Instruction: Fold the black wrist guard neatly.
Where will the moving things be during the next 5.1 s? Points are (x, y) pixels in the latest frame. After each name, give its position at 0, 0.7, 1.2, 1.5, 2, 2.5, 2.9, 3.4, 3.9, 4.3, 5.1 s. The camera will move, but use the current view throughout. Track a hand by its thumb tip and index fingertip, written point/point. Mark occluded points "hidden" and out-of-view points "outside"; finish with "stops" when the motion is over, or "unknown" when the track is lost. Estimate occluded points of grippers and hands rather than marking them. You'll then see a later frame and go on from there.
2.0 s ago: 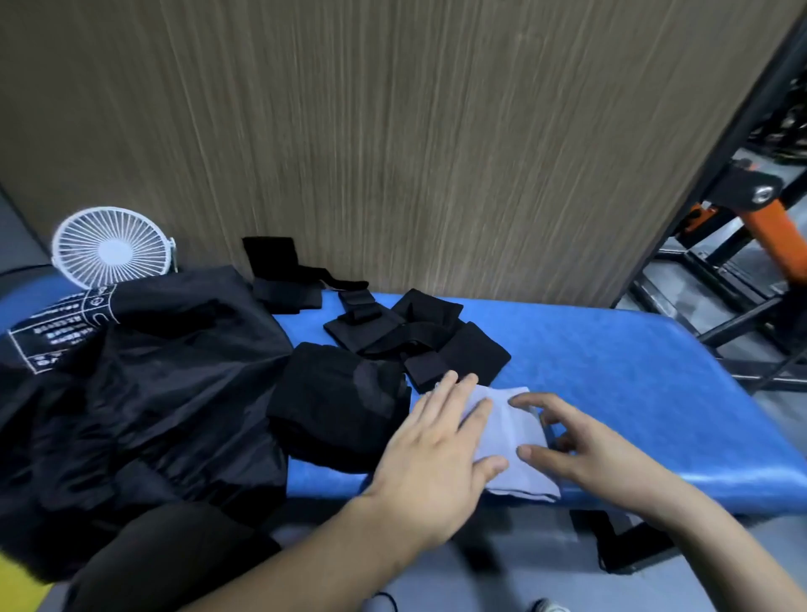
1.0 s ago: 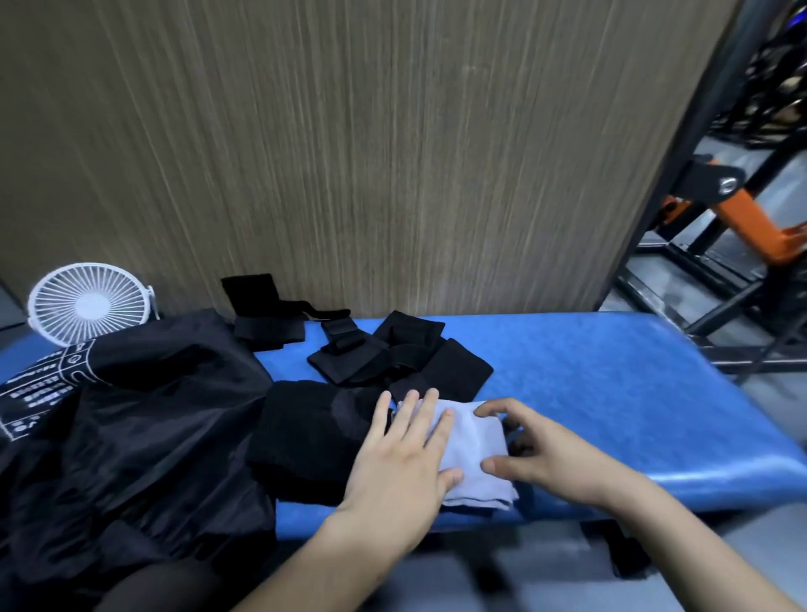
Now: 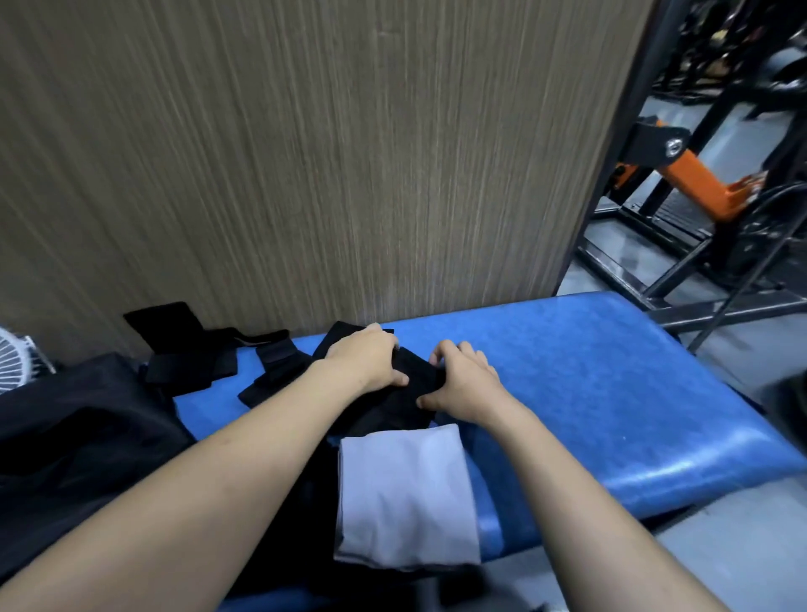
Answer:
black wrist guard: (411, 376) (434, 281) (498, 229) (493, 197) (469, 199) (486, 289) (493, 290) (469, 305) (468, 316) (478, 317) (549, 463)
left hand: (407, 378)/(394, 350) (412, 273)/(402, 271) (468, 232)/(458, 231) (460, 205)/(450, 205) (443, 216)/(418, 180) (480, 316)/(475, 280) (480, 321)/(477, 303) (432, 288)/(434, 282) (425, 305)/(456, 297) (445, 311)/(457, 297) (511, 432)/(515, 393)
right hand: (420, 402)/(434, 372) (454, 329)/(462, 315) (437, 317)/(437, 318) (447, 319)/(449, 316) (500, 308)/(499, 308) (516, 302)/(517, 302) (500, 309)/(496, 300) (504, 327)/(509, 323) (477, 338)/(487, 327) (491, 322)/(470, 321) (550, 446)/(542, 403)

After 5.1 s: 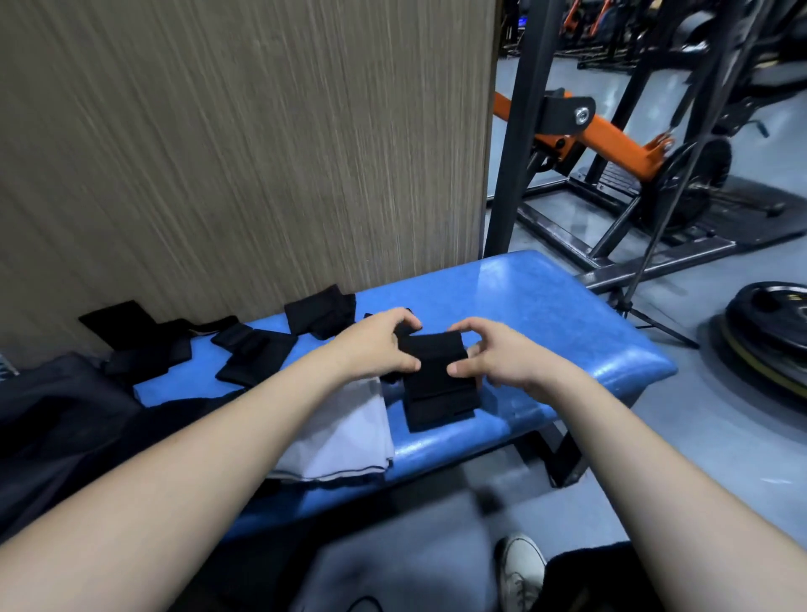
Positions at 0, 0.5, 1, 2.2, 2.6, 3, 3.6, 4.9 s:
black wrist guard: (438, 380) (442, 394) (427, 404) stops
black wrist guard: (384, 351) (393, 353) (384, 352) (339, 298) (335, 312) (326, 330) (347, 305) (368, 294)
left hand: (418, 366)/(421, 335) (407, 348)/(404, 329) (366, 353)/(345, 326) (333, 272)/(355, 269) (338, 288)/(346, 275) (325, 307)/(356, 287) (343, 313)/(359, 301) (356, 291)/(359, 250)
right hand: (451, 373)/(447, 342) (444, 376)/(445, 345) (409, 343)/(406, 329) (414, 270)/(426, 252) (409, 280)/(429, 247) (403, 282)/(418, 228) (362, 288)/(341, 263) (369, 305)/(376, 262)

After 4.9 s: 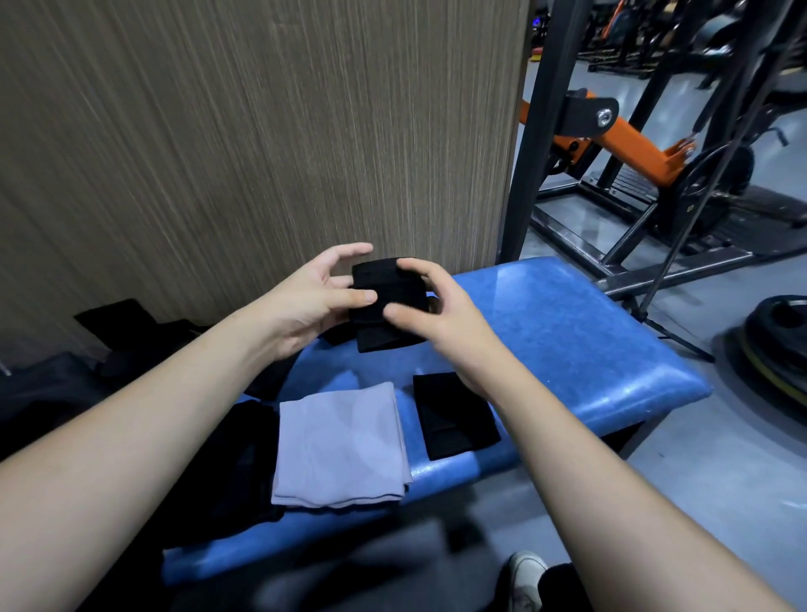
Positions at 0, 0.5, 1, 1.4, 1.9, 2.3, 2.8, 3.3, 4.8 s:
black wrist guard: (388, 304) (458, 351) (457, 402) (446, 409) (430, 425) stops
black wrist guard: (334, 310) (334, 310) (334, 310) (334, 310) (334, 310) (336, 313) (332, 311) (341, 296) (393, 296)
left hand: (374, 300)/(378, 255) (430, 351)/(435, 313) (435, 390)/(433, 359) (428, 406)/(429, 372) (367, 329)/(369, 330) (319, 319)/(316, 296) (324, 336)/(315, 302) (338, 319)/(326, 311) (382, 300)/(387, 280)
right hand: (388, 315)/(396, 269) (464, 341)/(463, 320) (466, 398)/(465, 368) (464, 408)/(458, 380) (440, 365)/(446, 357) (361, 339)/(374, 324) (337, 338)/(353, 327) (365, 316)/(379, 315) (420, 293)/(412, 305)

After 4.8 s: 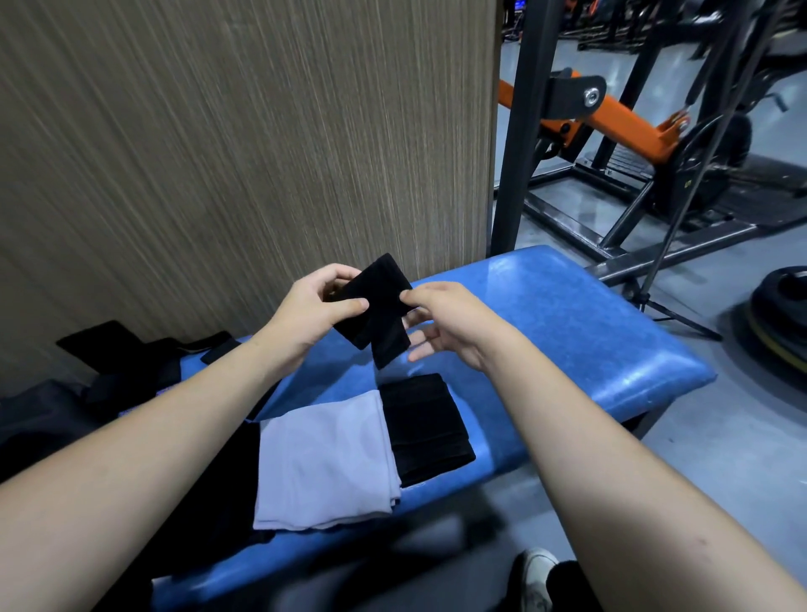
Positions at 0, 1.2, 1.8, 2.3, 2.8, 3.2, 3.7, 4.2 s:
black wrist guard: (372, 303) (384, 312) (427, 390) (424, 404) (421, 415) (418, 422) stops
black wrist guard: (224, 353) (224, 353) (224, 353) (224, 353) (224, 353) (232, 387) (233, 385) (256, 366)
left hand: (365, 306)/(369, 285) (375, 311)/(370, 308) (398, 370)/(404, 352) (392, 383)/(401, 369) (353, 355)/(361, 348) (238, 377)/(233, 358) (247, 386)/(227, 359) (279, 347)/(273, 326)
right hand: (403, 297)/(397, 309) (402, 310)/(395, 275) (433, 375)/(418, 351) (421, 397)/(410, 364) (412, 418)/(391, 373) (363, 368)/(357, 347) (309, 372)/(300, 355) (293, 365)/(307, 312)

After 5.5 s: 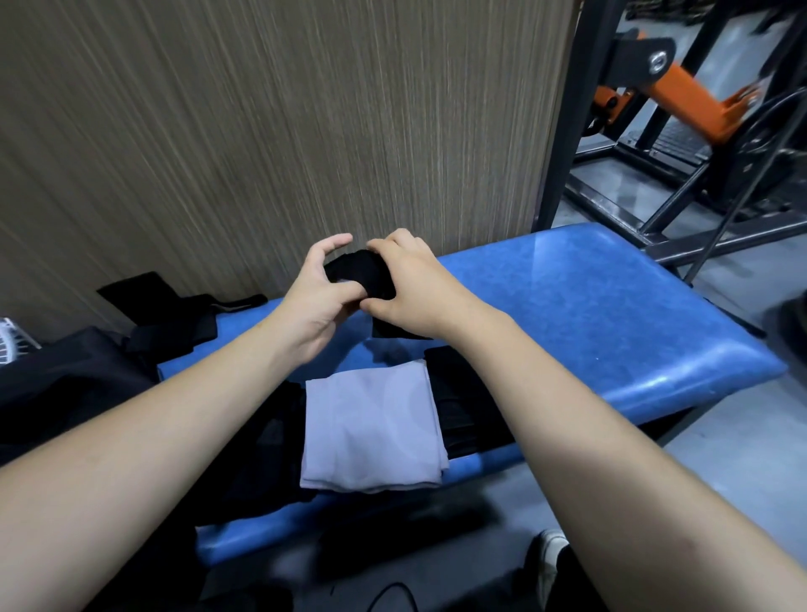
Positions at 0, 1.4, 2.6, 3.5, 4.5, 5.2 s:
black wrist guard: (375, 288) (376, 283) (384, 277) (478, 361) (482, 381) (471, 391)
left hand: (360, 298)/(352, 237) (350, 278)/(369, 260) (383, 282)/(377, 258) (469, 337)/(478, 316) (460, 364)/(442, 345) (157, 333)/(149, 315)
right hand: (361, 301)/(369, 249) (465, 255)/(456, 232) (416, 280)/(401, 261) (509, 344)/(494, 322) (471, 400)/(457, 344) (337, 328)/(337, 303)

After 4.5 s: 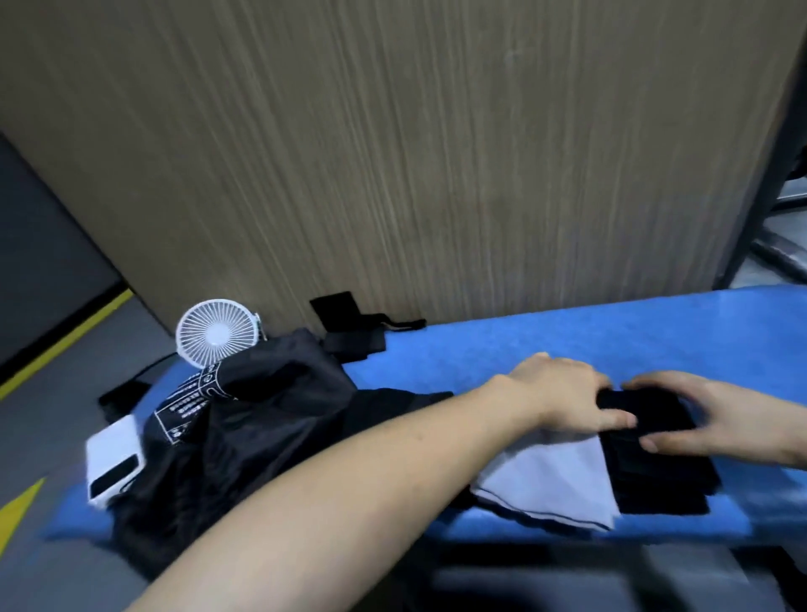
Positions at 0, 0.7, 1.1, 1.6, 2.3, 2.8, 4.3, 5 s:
black wrist guard: (354, 343) (354, 343) (359, 342) (390, 350) (447, 292) (612, 325) (554, 304) (571, 297)
left hand: (631, 415)/(604, 392) (347, 340)/(341, 324) (362, 364)/(342, 338) (367, 357)/(368, 342) (427, 296)/(449, 290) (594, 344)/(605, 312) (539, 332)/(544, 285) (555, 308)/(554, 271)
right hand: (652, 452)/(626, 394) (509, 357)/(505, 336) (485, 364)/(483, 347) (409, 374)/(407, 335) (493, 299)/(474, 286) (656, 351)/(627, 301) (619, 345)/(605, 319) (557, 370)/(561, 293)

